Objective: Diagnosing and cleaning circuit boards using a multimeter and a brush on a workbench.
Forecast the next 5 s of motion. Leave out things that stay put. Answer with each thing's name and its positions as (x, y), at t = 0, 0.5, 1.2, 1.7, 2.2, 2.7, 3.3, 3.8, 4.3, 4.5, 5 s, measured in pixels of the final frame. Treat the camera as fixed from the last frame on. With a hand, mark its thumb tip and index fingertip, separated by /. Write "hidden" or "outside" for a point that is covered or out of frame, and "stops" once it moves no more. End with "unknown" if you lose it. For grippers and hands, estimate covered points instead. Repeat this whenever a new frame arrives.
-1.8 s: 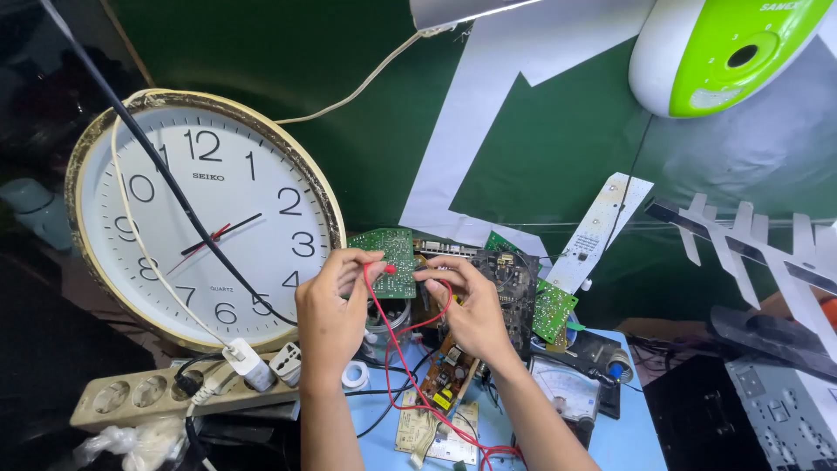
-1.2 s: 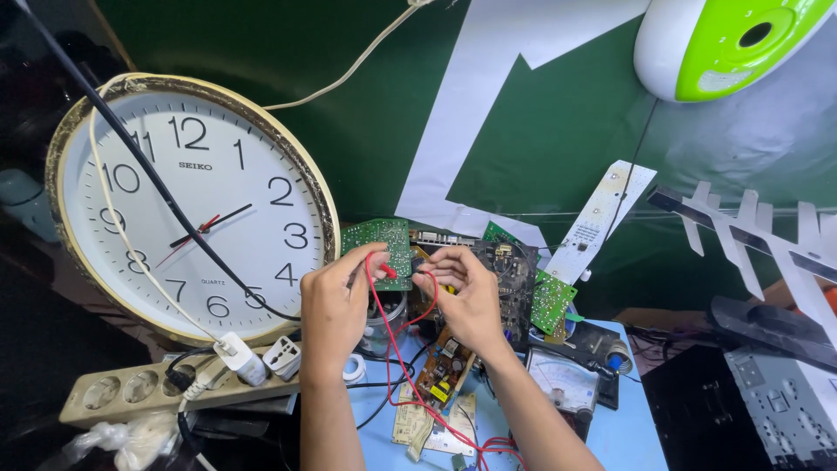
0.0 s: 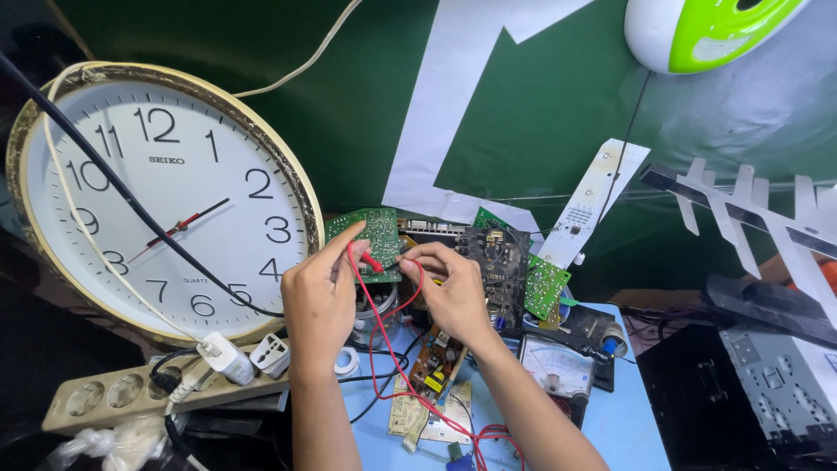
left hand: (354, 242)/(361, 223) (354, 241)/(363, 226) (363, 259)/(364, 228) (349, 267)/(371, 223) (353, 261)/(370, 223) (345, 265)/(368, 226) (347, 270)/(373, 228) (346, 270)/(369, 230) (348, 270)/(369, 230) (349, 274)/(372, 232) (378, 268)/(382, 249)

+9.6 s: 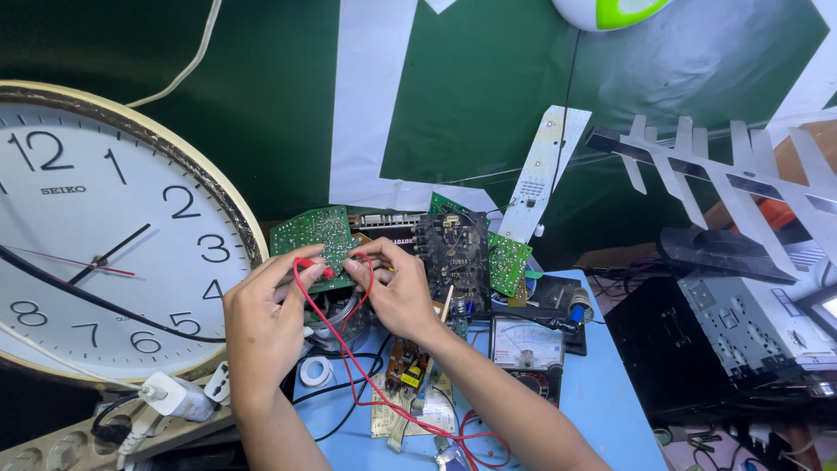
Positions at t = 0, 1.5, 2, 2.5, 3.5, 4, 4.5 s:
red multimeter probe: (315, 267) (305, 255) (300, 258) (307, 260) (305, 259) (308, 252) (312, 251)
left hand: (311, 267)/(322, 248) (309, 254)/(309, 244) (305, 257)/(309, 241) (305, 256)/(310, 238) (303, 261)/(313, 237) (310, 253)/(317, 229) (314, 255)/(321, 239)

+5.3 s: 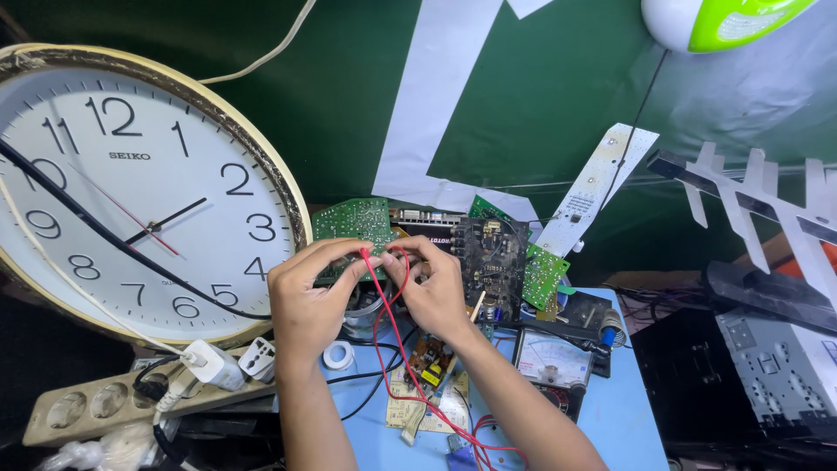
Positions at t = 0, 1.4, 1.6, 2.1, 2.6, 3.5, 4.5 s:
red multimeter probe: (366, 254) (450, 242) (475, 244) (489, 249) (469, 247) (471, 296) (499, 289)
dark multimeter probe with red lead: (396, 253) (433, 253) (427, 254) (409, 257) (389, 259) (445, 297) hidden
green and brown power supply board: (432, 364) (432, 364) (432, 364) (432, 364) (432, 364) (435, 356) (469, 338)
left hand: (371, 256)/(370, 248) (449, 247)/(442, 235) (462, 254)/(466, 244) (471, 259)/(477, 239) (383, 250)/(396, 240) (441, 306)/(451, 307) (484, 367)/(453, 295)
right hand: (385, 257)/(387, 248) (441, 241)/(429, 230) (463, 247)/(456, 234) (477, 250)/(477, 244) (438, 251)/(443, 251) (467, 307)/(476, 317) (490, 301)/(501, 309)

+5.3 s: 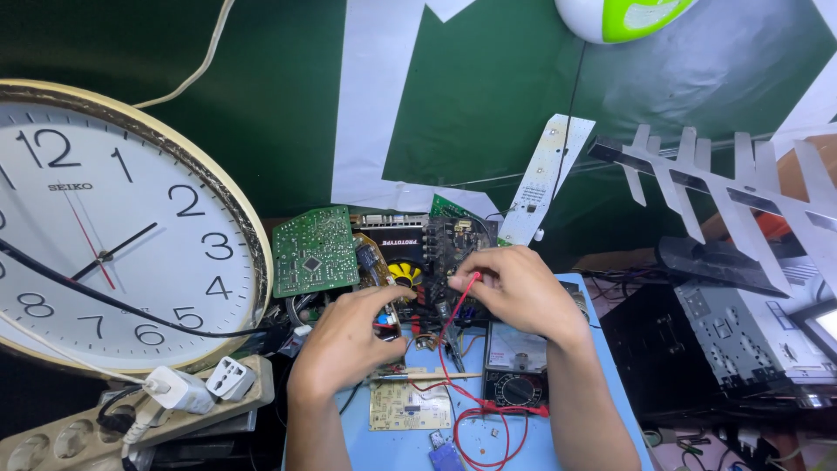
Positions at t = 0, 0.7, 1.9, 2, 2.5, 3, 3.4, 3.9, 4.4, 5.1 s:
red multimeter probe: (473, 279) (434, 298) (449, 293) (448, 298) (445, 307) (451, 327) (456, 343) stops
dark multimeter probe with red lead: hidden (349, 315) (370, 337) (369, 335) (370, 332) (367, 324) hidden hidden hidden hidden
green and brown power supply board: (387, 322) (397, 302) (417, 257) (417, 264) (400, 279) (391, 286) (400, 285) (383, 258) (401, 263) (396, 268)
wooden-handled brush: (425, 377) (425, 377) (425, 377) (425, 377) (425, 377) (425, 377) (425, 377) (425, 377) (404, 370) (376, 362)
left hand: (399, 341)/(415, 297) (401, 333)/(389, 257) (399, 288)/(389, 255) (396, 281)/(394, 264) (379, 266)/(387, 261) (370, 277)/(365, 261) (378, 289)/(375, 250) (383, 256)/(371, 230) (395, 263)/(378, 228) (384, 248)/(365, 236)
right hand: (453, 280)/(458, 288) (391, 341)/(398, 289) (393, 306)/(446, 290) (388, 309)/(451, 296) (399, 337)/(430, 268) (405, 294)/(407, 265) (406, 288)/(448, 296) (419, 428)/(412, 390) (401, 427)/(396, 427) (374, 408)/(370, 403)

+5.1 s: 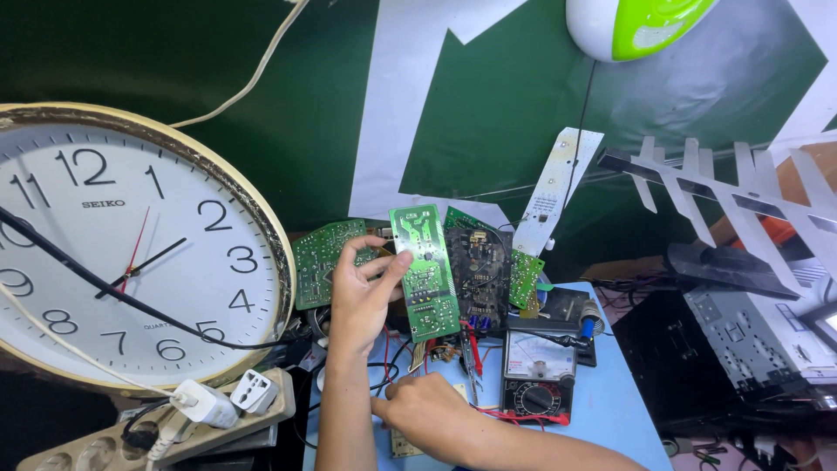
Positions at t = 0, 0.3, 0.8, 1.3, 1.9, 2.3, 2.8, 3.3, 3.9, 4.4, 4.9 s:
green and brown power supply board: (425, 272) (421, 266) (420, 265) (420, 268) (440, 273) (438, 276) (432, 285) (435, 287) (428, 282) stops
wooden-handled brush: (417, 358) (434, 351) (495, 322) (512, 324) (576, 232) (545, 230) (526, 228) (564, 250) (534, 269) (532, 273) (506, 285)
left hand: (408, 255)/(387, 245) (407, 256)/(380, 242) (406, 257)/(384, 234) (409, 253)/(391, 236) (437, 263)/(413, 241) (428, 261)/(414, 243) (398, 254)/(396, 257) (416, 254)/(414, 256) stops
right hand: (395, 417)/(391, 412) (388, 405)/(395, 398) (470, 314)/(502, 267) (459, 257)/(455, 260) (485, 241)/(468, 241) (462, 262)/(452, 264) (444, 273)/(439, 273) (459, 274)/(455, 271) (450, 289)/(450, 287) (452, 280)/(446, 282) (441, 324)/(439, 325)

